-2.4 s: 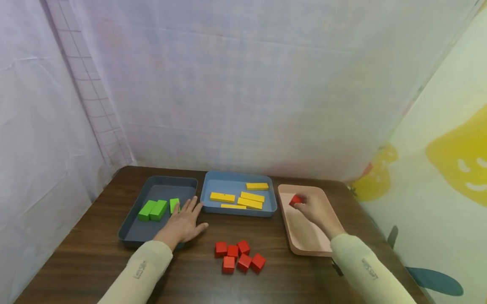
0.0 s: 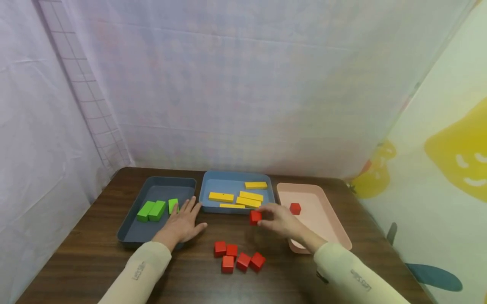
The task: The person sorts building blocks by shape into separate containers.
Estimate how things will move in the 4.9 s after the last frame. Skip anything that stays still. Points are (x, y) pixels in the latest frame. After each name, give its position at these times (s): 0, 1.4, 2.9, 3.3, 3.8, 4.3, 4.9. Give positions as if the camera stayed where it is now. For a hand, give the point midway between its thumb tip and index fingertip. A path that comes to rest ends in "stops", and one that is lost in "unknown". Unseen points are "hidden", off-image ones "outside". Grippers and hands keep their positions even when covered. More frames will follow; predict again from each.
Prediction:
red cube: (256, 217) (302, 203) stops
red cube: (257, 261) (257, 261) (308, 210) (310, 211) stops
red cube: (243, 261) (243, 261) (243, 261) (243, 261) (243, 261) (243, 261) (288, 211)
right hand: (263, 215) (280, 209) (311, 209) (286, 207) (249, 250) (250, 255) (291, 210)

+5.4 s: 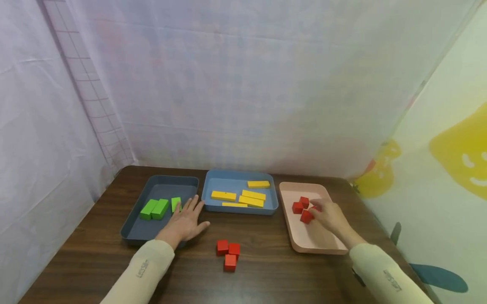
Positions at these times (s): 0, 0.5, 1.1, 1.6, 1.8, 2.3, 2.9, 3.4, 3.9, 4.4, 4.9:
red cube: (234, 249) (234, 249) (233, 248) (253, 233) (275, 217) (315, 223) (323, 226) stops
red cube: (230, 263) (230, 263) (230, 263) (230, 263) (230, 263) (230, 263) (230, 263) (229, 263) (264, 215) (329, 206) (331, 219)
right hand: (313, 204) (266, 220) (241, 245) (260, 229) (282, 214) (320, 216) (265, 224) (235, 260) (271, 214) (333, 203) (293, 197)

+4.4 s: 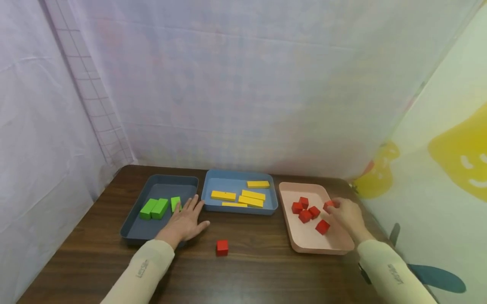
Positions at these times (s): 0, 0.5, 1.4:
red cube: (329, 206) (331, 219) (331, 219)
right hand: (333, 203) (292, 197) (234, 244)

